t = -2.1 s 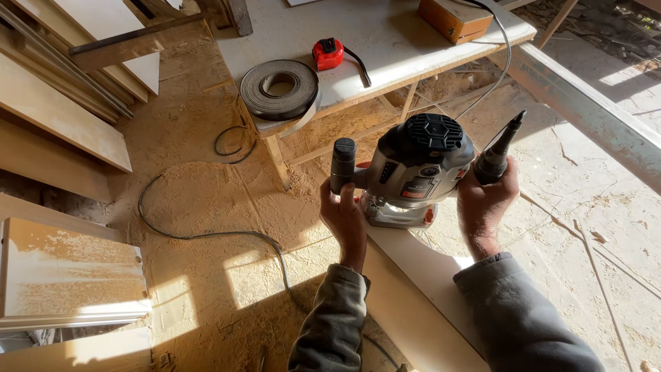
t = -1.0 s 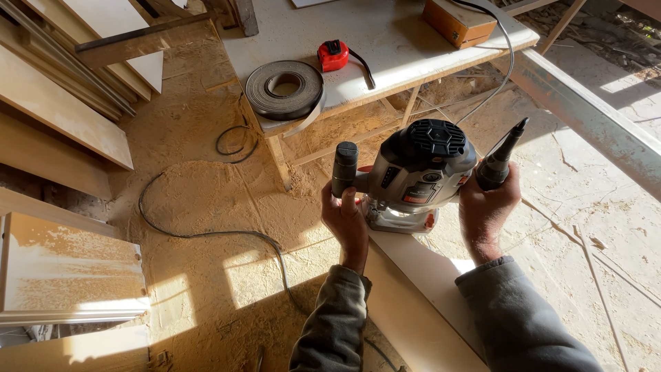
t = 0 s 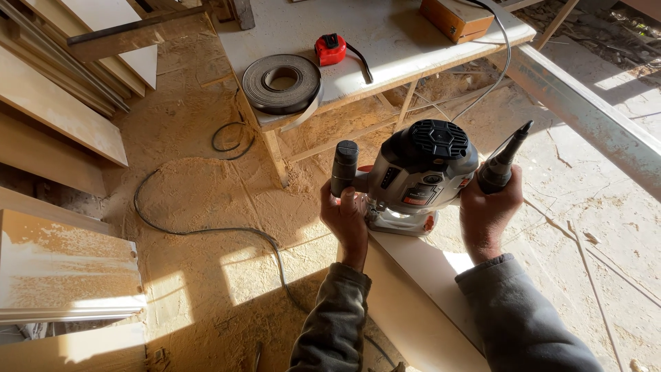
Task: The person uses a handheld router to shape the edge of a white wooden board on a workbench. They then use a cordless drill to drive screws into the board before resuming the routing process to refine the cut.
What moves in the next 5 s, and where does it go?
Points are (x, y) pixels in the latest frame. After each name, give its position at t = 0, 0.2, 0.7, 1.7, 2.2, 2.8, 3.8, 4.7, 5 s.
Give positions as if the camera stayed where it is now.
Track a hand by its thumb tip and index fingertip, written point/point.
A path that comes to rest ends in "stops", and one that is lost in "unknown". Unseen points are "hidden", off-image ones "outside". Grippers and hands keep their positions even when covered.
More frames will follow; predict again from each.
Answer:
gray and black handheld router: (420, 175) (421, 176) (424, 183) (430, 191) (435, 197) (417, 162) stops
left hand: (349, 185)/(341, 178) (349, 186)/(341, 179) (349, 191)/(341, 184) (353, 201)/(342, 190) (356, 207)/(344, 193) (353, 175)/(346, 171) (346, 171)/(339, 166) stops
right hand: (473, 167)/(485, 172) (475, 169)/(488, 175) (478, 175)/(491, 181) (486, 183)/(498, 190) (496, 190)/(505, 194) (469, 155)/(485, 152) (465, 146)/(478, 144) (467, 148)/(478, 147) (467, 152)/(478, 151)

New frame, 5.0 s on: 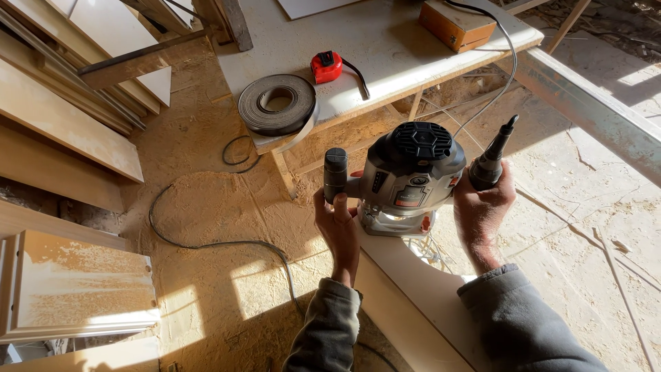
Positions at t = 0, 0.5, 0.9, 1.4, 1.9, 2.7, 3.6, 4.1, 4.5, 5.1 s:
gray and black handheld router: (411, 177) (412, 177) (414, 169) (417, 164) stops
left hand: (340, 193)/(335, 184) (342, 193)/(338, 186) (356, 182)/(343, 181) (359, 179)/(350, 177) (359, 183)/(351, 177) stops
right hand: (465, 167)/(476, 166) (467, 165)/(477, 164) (469, 159)/(485, 154) (471, 155)/(486, 151) (474, 154)/(484, 151) (471, 156)/(481, 151) stops

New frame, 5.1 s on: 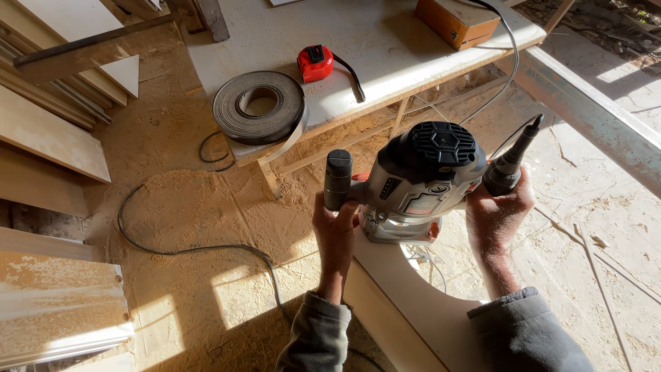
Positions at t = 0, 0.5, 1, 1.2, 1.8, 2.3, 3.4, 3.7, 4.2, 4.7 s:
right hand: (475, 171)/(488, 166) (476, 173)/(488, 168) (478, 175)/(489, 171) (476, 177)/(489, 170) (483, 173)/(492, 169) (481, 169)/(491, 163) (476, 175)/(490, 173) (477, 178)/(490, 173) (476, 178)/(490, 174) (485, 181)/(495, 179)

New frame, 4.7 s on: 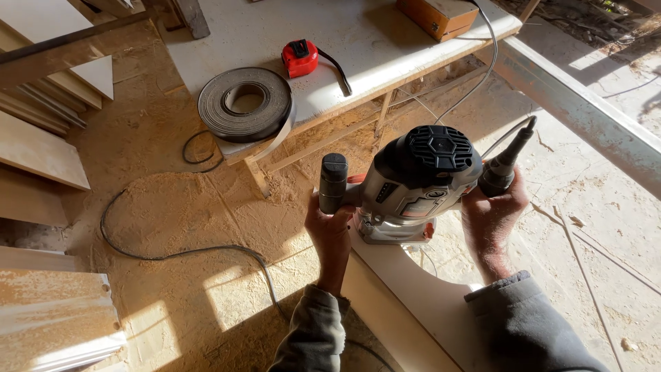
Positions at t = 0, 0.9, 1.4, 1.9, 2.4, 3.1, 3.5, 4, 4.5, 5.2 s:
left hand: (352, 204)/(337, 190) (349, 210)/(337, 198) (347, 206)/(333, 190) (349, 213)/(332, 195) (357, 212)/(343, 203) (358, 210)/(344, 200) stops

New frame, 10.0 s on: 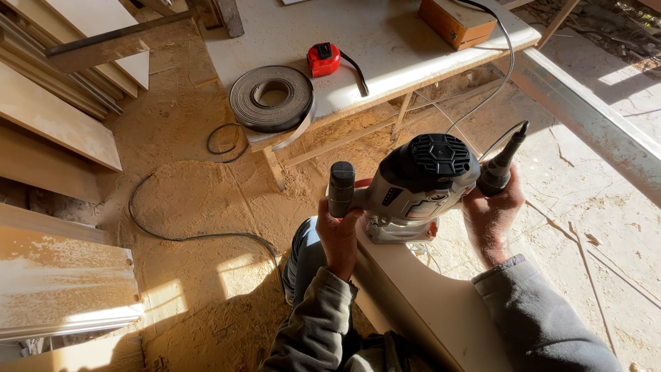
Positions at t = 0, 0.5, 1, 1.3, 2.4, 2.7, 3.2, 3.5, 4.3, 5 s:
right hand: (471, 176)/(483, 166) (474, 181)/(485, 173) (470, 174)/(485, 167) (470, 173)/(485, 162) (470, 165)/(483, 157) (474, 168)/(485, 157) (468, 162)/(483, 156) (470, 162)/(483, 155) (474, 165)/(484, 156) (469, 162)/(481, 156)

